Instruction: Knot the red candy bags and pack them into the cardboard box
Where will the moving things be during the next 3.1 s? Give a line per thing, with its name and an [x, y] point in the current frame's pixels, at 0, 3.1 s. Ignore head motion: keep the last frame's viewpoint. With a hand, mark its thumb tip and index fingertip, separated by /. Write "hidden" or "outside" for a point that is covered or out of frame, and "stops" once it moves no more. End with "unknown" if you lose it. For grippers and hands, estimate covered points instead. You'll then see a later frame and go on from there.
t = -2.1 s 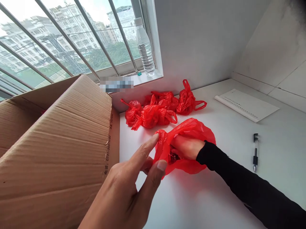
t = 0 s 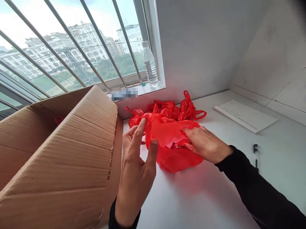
red plastic candy bag: [173, 145] [208, 201]
right hand: [187, 142]/[183, 136] [197, 188]/[183, 174]

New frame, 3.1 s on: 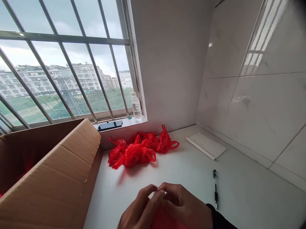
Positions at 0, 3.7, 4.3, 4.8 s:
red plastic candy bag: [134, 155] [134, 155] [139, 183] [153, 213]
right hand: [156, 205]/[151, 199] [175, 224]/outside outside [174, 216]/[169, 203]

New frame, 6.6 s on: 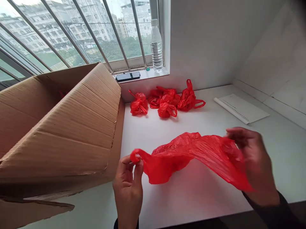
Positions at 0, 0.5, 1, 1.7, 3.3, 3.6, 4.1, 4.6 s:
red plastic candy bag: [184, 156] [170, 156] [175, 168] [174, 163] [173, 163] [172, 163] [172, 165] [170, 166]
left hand: [141, 160]/[140, 159] [143, 174]/[148, 174] [164, 172]/[150, 175] [155, 162]/[149, 163] [156, 162]/[150, 149] [156, 162]/[144, 146] [155, 163]/[142, 147] [153, 162]/[143, 148]
right hand: [223, 146]/[227, 133] [186, 154]/[182, 158] [183, 161]/[171, 153] [186, 155]/[185, 157] [175, 152]/[174, 157] [178, 153]/[176, 156] [174, 151]/[179, 156] [176, 156]/[175, 160]

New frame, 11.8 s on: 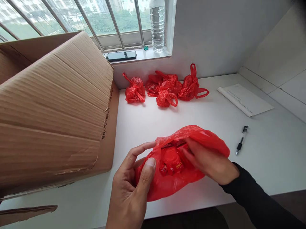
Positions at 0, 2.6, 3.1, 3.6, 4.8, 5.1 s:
red plastic candy bag: [177, 162] [198, 148] hidden [187, 112] [179, 113] [165, 121]
right hand: [184, 149]/[184, 151] [238, 100]/[229, 84] unknown

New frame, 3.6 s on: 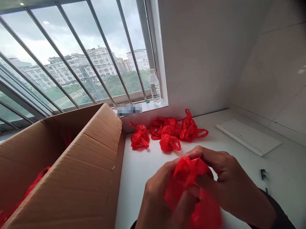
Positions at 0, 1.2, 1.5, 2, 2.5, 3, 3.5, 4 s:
red plastic candy bag: [194, 194] [187, 200] [176, 204] [182, 195] [172, 176] [173, 200] [181, 172] [163, 157]
right hand: [188, 173]/[186, 178] [188, 171]/[187, 178] [185, 175]/[184, 179] [174, 166]/[165, 163] [176, 162]/[177, 165] [173, 165]/[174, 166] [185, 147]/[188, 149] [193, 133]/[195, 135]

